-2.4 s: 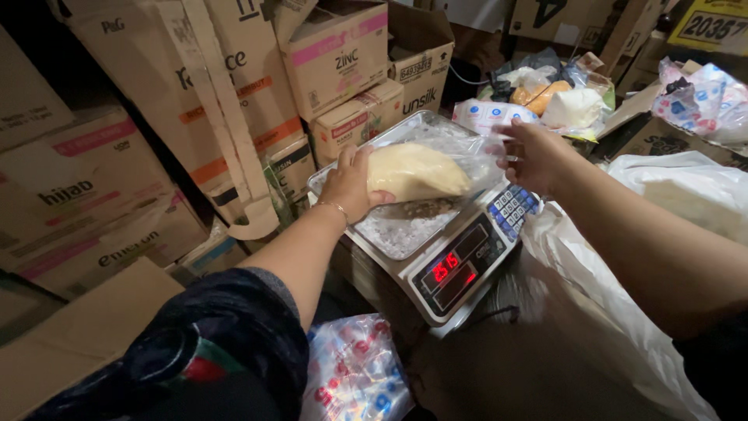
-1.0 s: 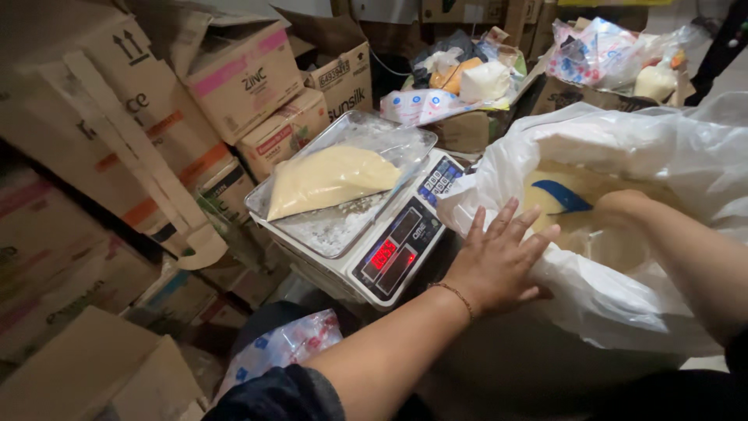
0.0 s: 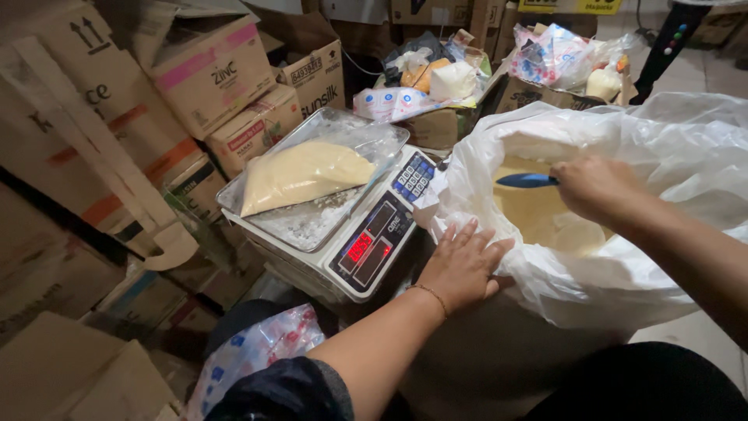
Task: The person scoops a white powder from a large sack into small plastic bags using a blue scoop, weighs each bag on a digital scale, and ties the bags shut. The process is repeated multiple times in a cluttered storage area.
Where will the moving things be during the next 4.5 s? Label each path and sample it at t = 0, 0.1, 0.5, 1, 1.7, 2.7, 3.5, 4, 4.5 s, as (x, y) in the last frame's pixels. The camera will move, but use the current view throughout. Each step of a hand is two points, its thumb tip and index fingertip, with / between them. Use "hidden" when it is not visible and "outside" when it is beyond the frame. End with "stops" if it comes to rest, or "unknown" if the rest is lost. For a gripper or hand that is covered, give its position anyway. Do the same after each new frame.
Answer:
blue plastic scoop: (538, 180) (535, 186) (543, 187) (489, 118) (533, 200) (509, 202) (539, 153) (436, 143) (370, 142)
left hand: (498, 283)/(508, 238) (496, 283)/(507, 238) (508, 287)/(504, 243) (434, 252)/(430, 207) (433, 257)/(431, 215) (440, 289)/(441, 236) (405, 239)/(396, 190) (334, 218)/(317, 172) (277, 214)/(258, 183)
right hand: (559, 186)/(558, 186) (565, 187)/(563, 186) (574, 192)/(566, 181) (530, 121)/(522, 130) (567, 210)/(568, 208) (525, 209)/(527, 214) (578, 162)/(567, 178) (459, 143)/(454, 152) (391, 136)/(388, 141)

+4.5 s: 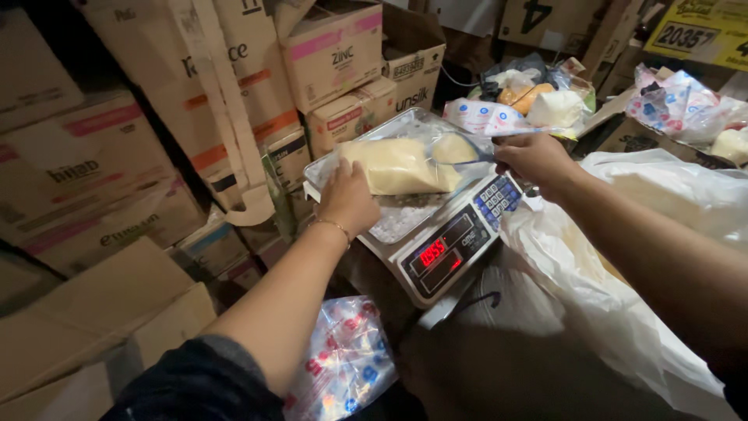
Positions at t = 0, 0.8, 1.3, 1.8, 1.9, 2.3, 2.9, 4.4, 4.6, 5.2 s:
blue plastic scoop: (472, 152) (613, 162) (691, 222) (636, 247) (616, 243) (604, 245) (609, 253) (575, 169) (534, 163) (478, 151)
left hand: (367, 200)/(355, 166) (373, 212)/(353, 164) (380, 217)/(361, 170) (466, 223)/(463, 180) (541, 305)/(561, 253) (567, 359)/(609, 296) (571, 326)/(577, 255) (556, 339)/(582, 282) (553, 342)/(580, 282) (550, 337)/(582, 285)
right hand: (497, 151)/(491, 155) (656, 181)/(645, 191) (714, 255)/(689, 256) (654, 276)/(651, 276) (630, 269)/(630, 266) (632, 263)/(613, 254) (608, 280)/(629, 267) (616, 188)/(600, 190) (567, 175)/(555, 180) (504, 170)/(501, 154)

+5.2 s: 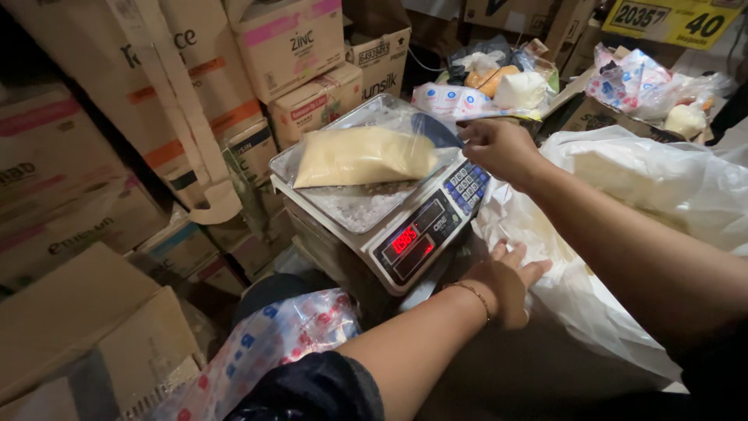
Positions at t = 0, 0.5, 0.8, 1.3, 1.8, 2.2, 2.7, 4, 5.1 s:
clear plastic bag of pale yellow powder: (365, 156) (365, 156) (365, 156) (365, 156) (365, 156) (365, 156) (365, 156) (365, 156) (410, 159)
blue plastic scoop: (442, 133) (551, 152) (618, 190) (555, 161) (447, 141) (445, 149) (458, 150) (615, 277) (615, 277)
left hand: (519, 312)/(548, 260) (515, 305)/(550, 257) (516, 310)/(545, 260) (515, 309)/(544, 260) (516, 313)/(544, 259) (514, 310)/(546, 260) (520, 308)/(544, 257) (512, 276)/(544, 241) (440, 123)/(436, 119)
right hand: (467, 151)/(464, 135) (586, 168)/(582, 176) (658, 210)/(645, 215) (598, 178)/(584, 183) (473, 148)/(474, 146) (479, 158)/(468, 162) (495, 160)/(484, 162) (609, 229)/(620, 200) (437, 163)/(437, 167)

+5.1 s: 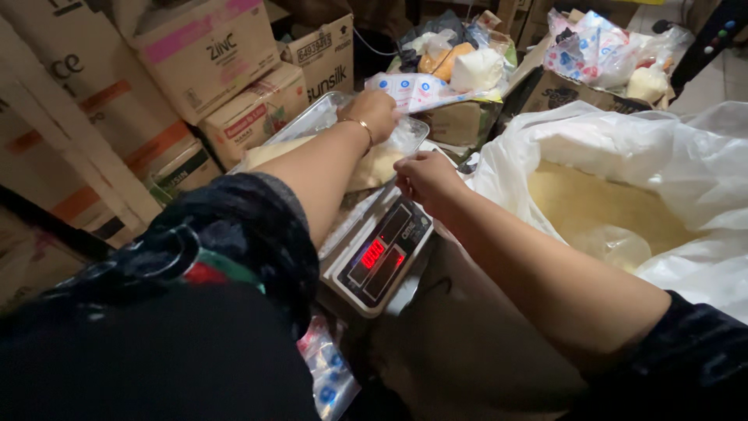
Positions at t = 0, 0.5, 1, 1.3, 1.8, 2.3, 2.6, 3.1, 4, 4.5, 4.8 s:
clear plastic bag of pale yellow powder: (368, 164) (324, 118) (444, 104) (556, 174) (575, 210) (570, 196) (559, 207) (562, 213) (562, 217) (563, 225) (563, 242)
left hand: (395, 120)/(391, 115) outside/(294, 11) outside (534, 30)/(543, 41) (672, 75)/(590, 46) (572, 64)/(565, 59) (556, 71)/(545, 80) (582, 126)/(570, 124) (597, 121)/(579, 120) (607, 247)/(602, 161) (633, 224)/(621, 187)
right hand: (397, 166)/(399, 169) (368, 64)/(369, 79) outside (675, 10)/(672, 24) (683, 87)/(673, 93) (720, 69)/(708, 73) (693, 83)/(687, 94) (706, 78)/(705, 73) (615, 150)/(620, 110) (562, 154)/(566, 155) (564, 156)/(564, 149)

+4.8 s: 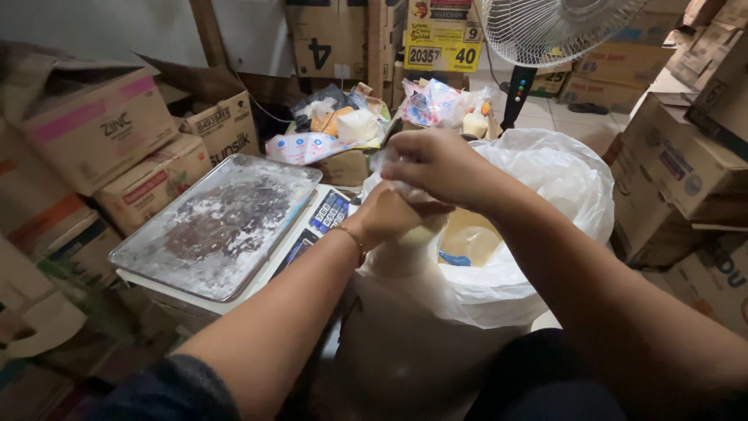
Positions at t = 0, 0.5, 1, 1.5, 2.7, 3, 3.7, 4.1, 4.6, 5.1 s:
clear plastic bag of pale yellow powder: (409, 232) (420, 228) (418, 234) (389, 271) (410, 242) (431, 227) (411, 223) (400, 238) (412, 234) (412, 232)
left hand: (449, 211)/(442, 189) (430, 192)/(427, 188) (407, 181)/(416, 176) (418, 158)/(424, 164) (397, 233)/(403, 229) (420, 216)/(421, 215) (421, 160)/(392, 123) (433, 179)/(430, 163) (424, 175)/(424, 192) (420, 165)/(421, 185)
right hand: (389, 171)/(392, 167) (446, 156)/(446, 165) (438, 174)/(416, 173) (391, 236)/(370, 207) (380, 264)/(374, 249) (389, 244)/(382, 233) (405, 146)/(395, 160) (375, 149)/(383, 156) (436, 140)/(443, 137) (436, 169)/(447, 177)

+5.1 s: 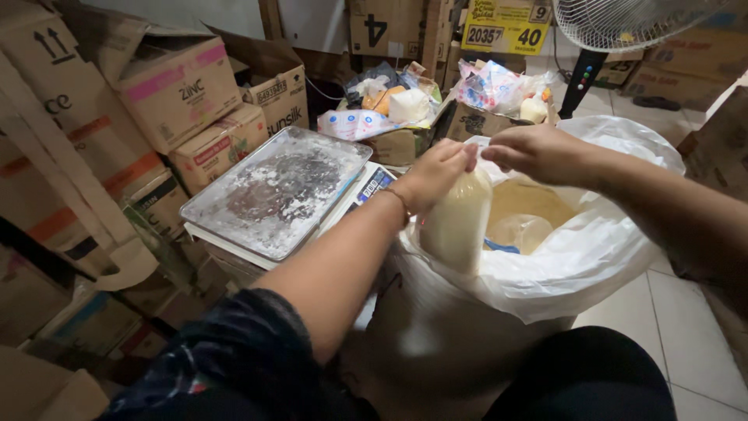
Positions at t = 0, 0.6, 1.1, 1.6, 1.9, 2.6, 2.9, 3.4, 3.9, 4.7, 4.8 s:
clear plastic bag of pale yellow powder: (456, 216) (466, 225) (635, 82) (457, 181) (442, 212) (441, 223) (446, 218) stops
left hand: (471, 149)/(469, 170) (497, 156)/(482, 151) (515, 33)/(525, 26) (454, 111)/(457, 106) (447, 145)/(448, 143) (453, 154)/(452, 152) (458, 152)/(453, 152) (458, 159)/(452, 143) (446, 151)/(441, 143) (450, 153)/(455, 163) (453, 159)/(457, 168)
right hand: (488, 154)/(497, 164) (516, 149)/(520, 168) (512, 69)/(492, 67) (469, 117)/(464, 106) (455, 146)/(456, 145) (455, 158)/(464, 148) (465, 159)/(466, 148) (460, 161)/(459, 160) (454, 159)/(459, 154) (462, 152)/(466, 158) (464, 150)/(466, 155)

